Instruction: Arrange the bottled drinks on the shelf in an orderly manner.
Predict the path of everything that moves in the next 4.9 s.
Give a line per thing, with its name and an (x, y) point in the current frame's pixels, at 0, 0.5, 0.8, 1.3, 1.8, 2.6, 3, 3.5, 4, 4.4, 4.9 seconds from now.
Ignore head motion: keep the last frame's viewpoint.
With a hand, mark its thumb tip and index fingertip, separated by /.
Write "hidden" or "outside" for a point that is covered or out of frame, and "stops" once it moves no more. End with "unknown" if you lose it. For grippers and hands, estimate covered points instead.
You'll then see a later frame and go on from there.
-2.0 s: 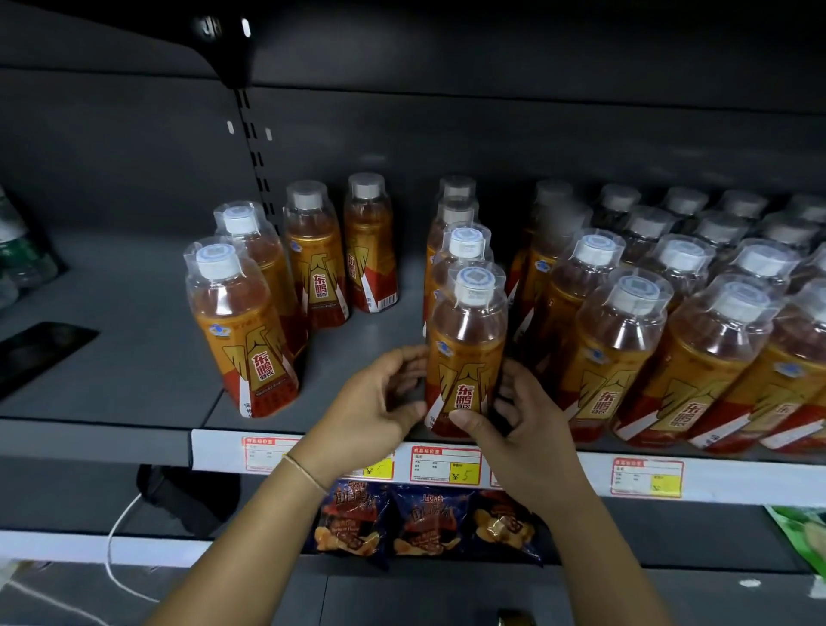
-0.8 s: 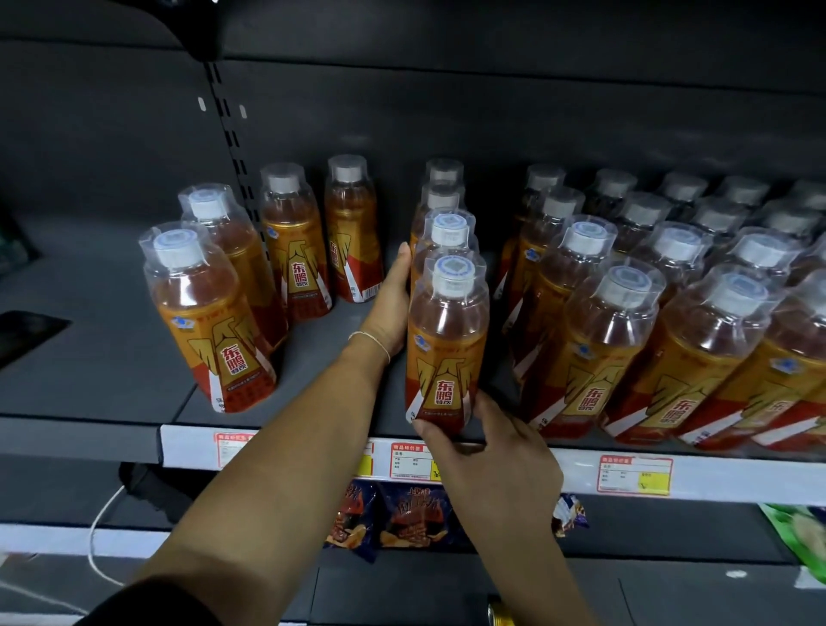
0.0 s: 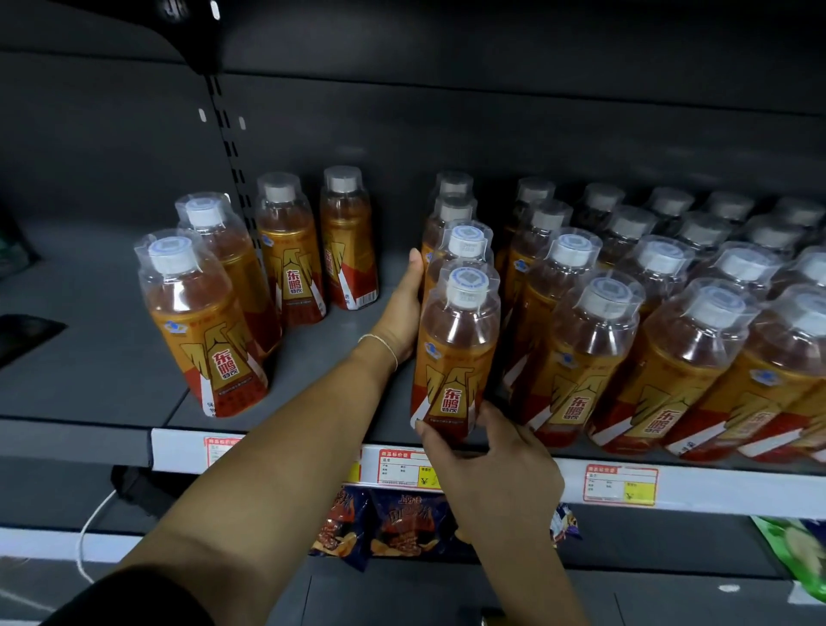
orange energy drink bottle: (456, 356) (471, 356) (476, 359) (486, 359) (489, 360) stops
orange energy drink bottle: (452, 268) (469, 270) (473, 272) (473, 273) (475, 273) (474, 273) (472, 290) stops
orange energy drink bottle: (445, 227) (463, 229) (470, 228) (474, 227) (464, 244) stops
orange energy drink bottle: (450, 191) (466, 193) (474, 193) (476, 193) (468, 206) stops
orange energy drink bottle: (348, 239) (348, 239) (348, 239) (348, 239) (348, 239) (348, 239) (348, 239) (348, 239) (351, 237) (351, 237) (330, 185)
left hand: (419, 253)/(462, 268) (428, 255)/(481, 268) (439, 253)/(469, 272) (438, 252)/(488, 268) (442, 293)/(469, 286) (445, 299)/(451, 293) (431, 311)/(425, 290) (303, 296)/(302, 265) (289, 300)/(291, 269) (294, 302)/(291, 270) (282, 302)/(256, 265)
right hand: (420, 424)/(469, 411) (436, 423)/(478, 414) (445, 424)/(485, 415) (449, 427)/(489, 419) (455, 426)/(491, 418) (458, 428)/(493, 415) (474, 434)/(479, 439) (347, 301)/(362, 280) (340, 291)/(373, 256) (354, 290)/(367, 259) (280, 273)/(292, 258)

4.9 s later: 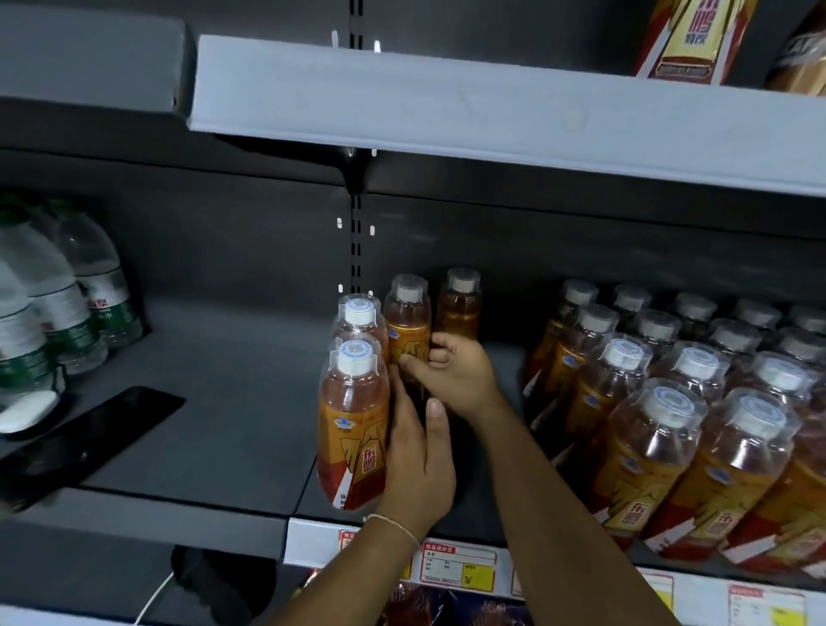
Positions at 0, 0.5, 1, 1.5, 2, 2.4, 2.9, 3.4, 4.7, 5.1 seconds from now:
orange energy drink bottle: (354, 423) (354, 423) (354, 423) (354, 423) (354, 423) (368, 424) (462, 415) (471, 397) (466, 373) (466, 373)
orange energy drink bottle: (360, 329) (360, 329) (360, 329) (360, 329) (360, 329) (360, 329) (360, 329) (360, 329) (369, 385) (396, 417)
orange energy drink bottle: (408, 329) (435, 355) (459, 368) (457, 358) (463, 332) stops
left hand: (438, 400)/(395, 359) (443, 416)/(394, 365) (447, 413)/(441, 388) (447, 401)/(447, 378) (375, 441)/(389, 425) (343, 452)/(337, 418) (424, 431)/(437, 410) (443, 427)/(440, 395) (321, 406)/(337, 413) (347, 410)/(350, 441)
right hand: (402, 363)/(408, 348) (418, 339)/(445, 329) (460, 388)/(463, 377) (473, 419)/(472, 372) (432, 436)/(420, 408) (388, 488)/(397, 422) (453, 467)/(476, 412) (455, 455)/(483, 397) (349, 443)/(374, 397) (374, 475)/(411, 425)

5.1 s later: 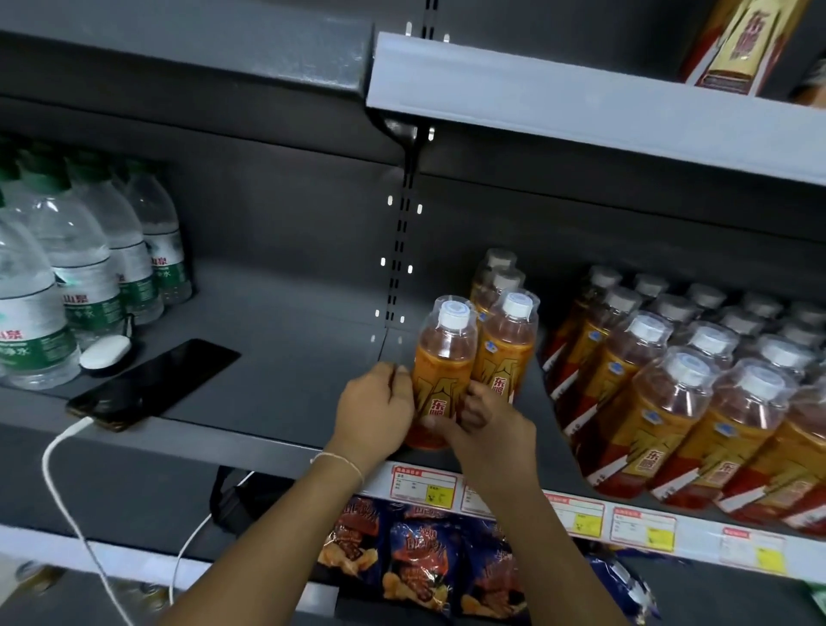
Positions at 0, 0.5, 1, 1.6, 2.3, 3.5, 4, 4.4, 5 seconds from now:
orange energy drink bottle: (506, 351) (506, 351) (506, 351) (506, 351) (500, 320) (496, 319) (496, 319) (514, 323) (543, 330)
orange energy drink bottle: (441, 374) (517, 401) (520, 400) (511, 398) (499, 395) (496, 395) (496, 395) (517, 399) (551, 405)
orange energy drink bottle: (494, 296) (494, 296) (494, 296) (494, 296) (501, 290) (497, 290) (498, 290) (517, 292) (548, 298)
orange energy drink bottle: (493, 270) (493, 270) (493, 270) (493, 270) (496, 262) (493, 264) (494, 263) (513, 265) (542, 270)
left hand: (400, 365)/(401, 392) (463, 396)/(465, 439) (479, 396)/(479, 394) (461, 373)/(474, 373) (469, 329)/(478, 334) (472, 309)/(493, 325) (472, 308)/(490, 320) (486, 310)/(519, 324) (515, 317)/(552, 336)
right hand: (422, 421)/(452, 383) (489, 449)/(514, 405) (497, 444)/(519, 402) (490, 457)/(513, 415) (473, 451)/(498, 418) (469, 451)/(510, 440) (469, 457)/(513, 443) (483, 465)/(530, 449) (525, 454)/(556, 440)

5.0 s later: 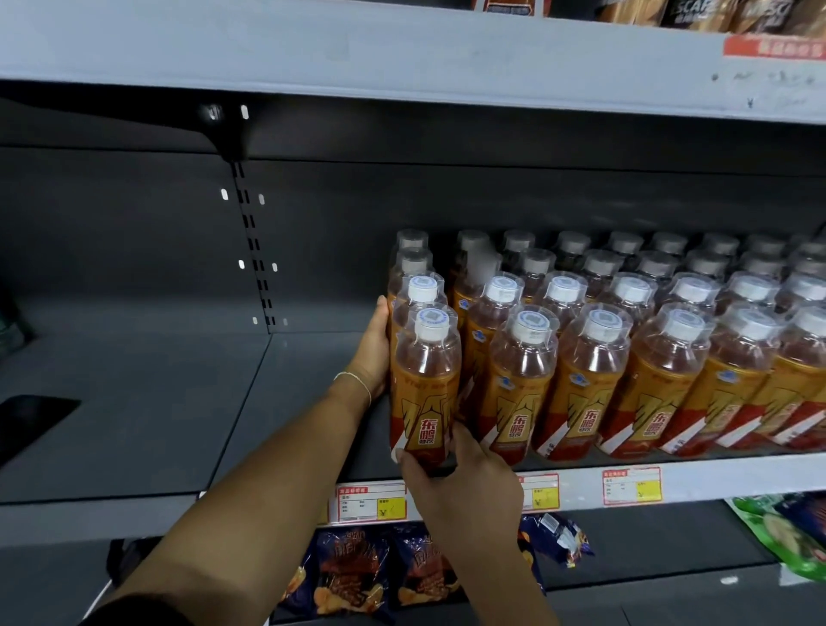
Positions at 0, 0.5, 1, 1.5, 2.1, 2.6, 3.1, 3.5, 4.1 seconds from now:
orange energy drink bottle: (425, 387) (431, 386) (433, 387) (440, 391) stops
left hand: (388, 299)/(430, 311) (393, 297)/(436, 308) (391, 303)/(424, 314) (431, 385)/(432, 367) (473, 426)/(424, 370) (464, 448)/(421, 424) (547, 434)/(494, 460) (536, 423)/(508, 466) (682, 417)/(641, 442)
right hand: (395, 448)/(436, 421) (405, 453)/(444, 437) (410, 452)/(450, 429) (486, 445)/(509, 449) (493, 446)/(525, 443) (530, 457)/(551, 444) (558, 427)/(589, 441) (590, 435)/(605, 450) (684, 427)/(696, 422)

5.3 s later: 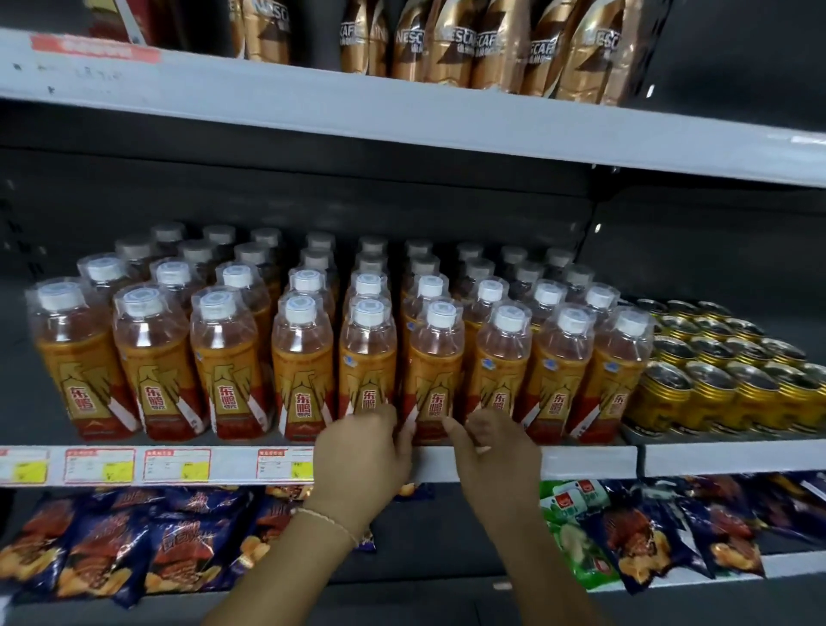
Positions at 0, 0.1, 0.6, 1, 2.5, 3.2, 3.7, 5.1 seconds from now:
left hand: (416, 423)/(392, 440) (452, 415)/(418, 427) (455, 402)/(415, 411) (523, 414)/(480, 437) (567, 408)/(530, 423) (617, 424)/(575, 428) (613, 414)/(582, 429) (599, 424)/(572, 439)
right hand: (449, 421)/(466, 433) (483, 423)/(500, 429) (483, 418)/(506, 420) (539, 418)/(563, 406) (582, 419)/(605, 392) (648, 423)/(669, 434) (649, 419)/(672, 439) (569, 282)/(584, 298)

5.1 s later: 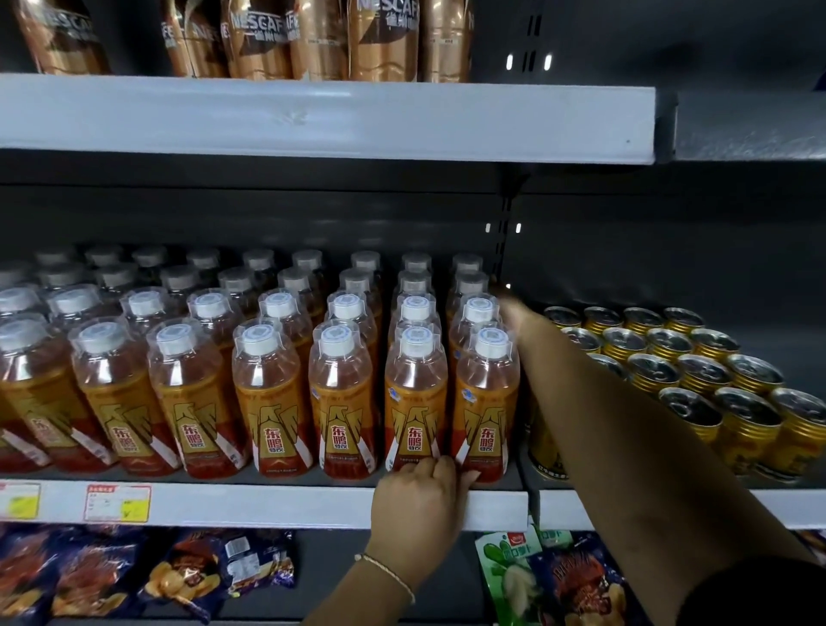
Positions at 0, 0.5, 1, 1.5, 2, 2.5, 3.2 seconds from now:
left hand: (471, 465)/(446, 481) (473, 468)/(449, 479) (469, 476)/(445, 485) (443, 465)/(415, 479) (429, 463)/(397, 476) (420, 451)/(377, 475) (359, 453)/(332, 450)
right hand: (479, 291)/(473, 311) (480, 291)/(475, 311) (551, 296)/(524, 314) (463, 438)/(485, 415) (455, 459)/(504, 411) (454, 468)/(492, 444) (396, 458)/(413, 477)

